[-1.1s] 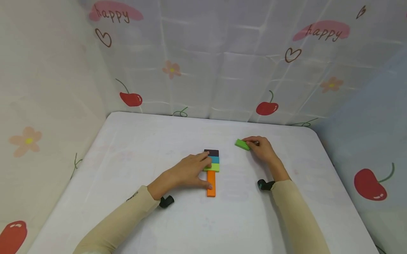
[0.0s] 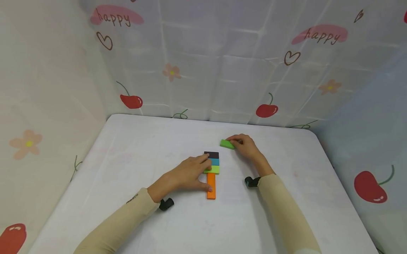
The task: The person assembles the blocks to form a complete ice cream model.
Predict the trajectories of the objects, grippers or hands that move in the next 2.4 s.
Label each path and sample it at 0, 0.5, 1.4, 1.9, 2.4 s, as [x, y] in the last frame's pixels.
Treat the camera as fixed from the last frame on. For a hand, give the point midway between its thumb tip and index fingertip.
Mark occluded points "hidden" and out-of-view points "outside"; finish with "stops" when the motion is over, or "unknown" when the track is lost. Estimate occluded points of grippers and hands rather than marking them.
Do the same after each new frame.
green rectangular block: [227, 144] [220, 144] [212, 147] [211, 148] hidden
right hand: [231, 140] [223, 141] [216, 144] [214, 145] unknown

